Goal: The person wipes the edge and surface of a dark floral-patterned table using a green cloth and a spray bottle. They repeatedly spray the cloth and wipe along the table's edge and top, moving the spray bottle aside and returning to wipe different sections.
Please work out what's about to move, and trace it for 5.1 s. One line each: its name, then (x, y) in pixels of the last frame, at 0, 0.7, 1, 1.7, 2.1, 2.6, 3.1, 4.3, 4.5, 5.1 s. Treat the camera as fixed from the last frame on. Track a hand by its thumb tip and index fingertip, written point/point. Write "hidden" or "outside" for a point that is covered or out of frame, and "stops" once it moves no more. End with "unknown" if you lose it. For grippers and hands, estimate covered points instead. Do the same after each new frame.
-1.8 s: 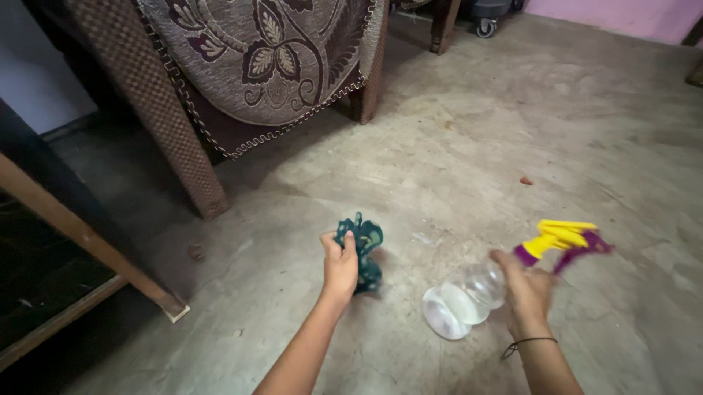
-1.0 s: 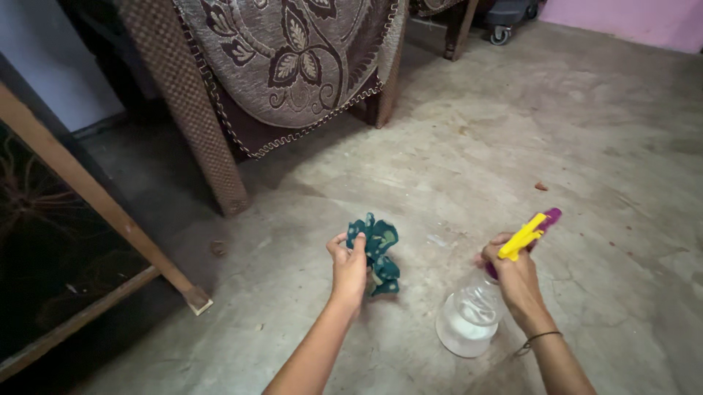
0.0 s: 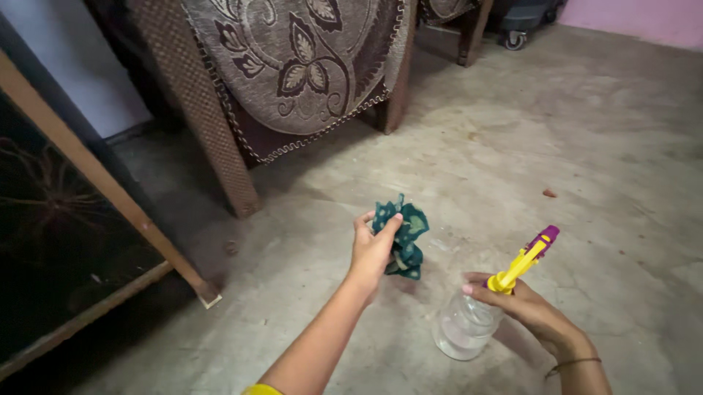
green patterned cloth: (402, 235) (361, 214) (311, 208) (332, 202) (355, 204) (370, 192) (377, 194) (387, 199) (387, 199) (379, 204)
clear spray bottle with yellow and purple trigger: (484, 303) (428, 274) (371, 286) (393, 293) (415, 286) (429, 283) (432, 282) stops
left hand: (399, 216)/(379, 212) (354, 204)/(347, 189) (302, 197)/(299, 184) (321, 187)/(330, 194) (343, 184)/(353, 188) (358, 173)/(367, 175) (367, 174)/(376, 172) (376, 179)/(385, 178) (376, 178)/(385, 178) (369, 183)/(377, 184)
right hand: (471, 292)/(471, 288) (414, 253)/(407, 222) (348, 275)/(330, 241) (371, 282)/(358, 248) (394, 271)/(386, 253) (405, 271)/(395, 243) (410, 270)/(402, 245) (417, 264)/(409, 236) (414, 265)/(404, 232) (410, 267)/(404, 237)

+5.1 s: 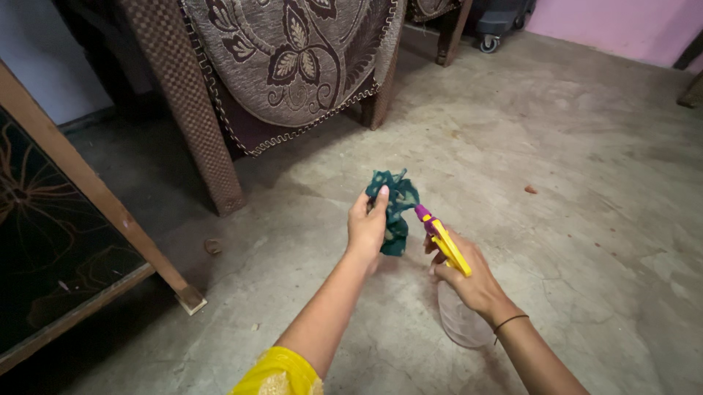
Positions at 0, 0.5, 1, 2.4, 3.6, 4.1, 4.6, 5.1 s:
green patterned cloth: (394, 208) (385, 198) (384, 200) (456, 199) outside outside outside outside
clear spray bottle with yellow and purple trigger: (459, 285) (451, 287) (452, 290) (527, 281) hidden hidden hidden hidden
left hand: (385, 188)/(391, 189) (375, 179)/(379, 182) (375, 181)/(380, 182) (450, 178)/(455, 177) outside outside outside outside
right hand: (434, 270)/(425, 241) (423, 276)/(413, 247) (424, 279)/(414, 248) (522, 274)/(548, 236) outside outside outside outside

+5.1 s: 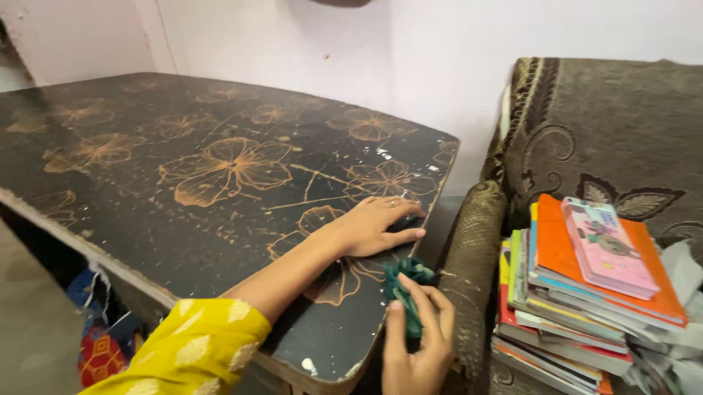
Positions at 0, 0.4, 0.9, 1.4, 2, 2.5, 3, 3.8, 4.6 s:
green patterned cloth: (405, 292) (400, 299) (363, 373) (383, 330) (390, 315) (394, 295) (401, 279) (407, 261) (415, 245)
left hand: (420, 236)/(421, 214) (418, 233)/(421, 216) (413, 234)/(416, 214) (411, 235)/(415, 216) (407, 234)/(410, 217) (404, 235)/(409, 220) (406, 236)/(409, 222) (401, 233)/(406, 221) (401, 234)/(400, 208)
right hand: (399, 304)/(407, 278) (409, 304)/(417, 277) outside/(370, 362) (374, 362)/(390, 328) (382, 346)/(394, 324) (391, 316)/(399, 290) (404, 298)/(410, 275) (409, 275)/(416, 254) (420, 264)/(424, 239)

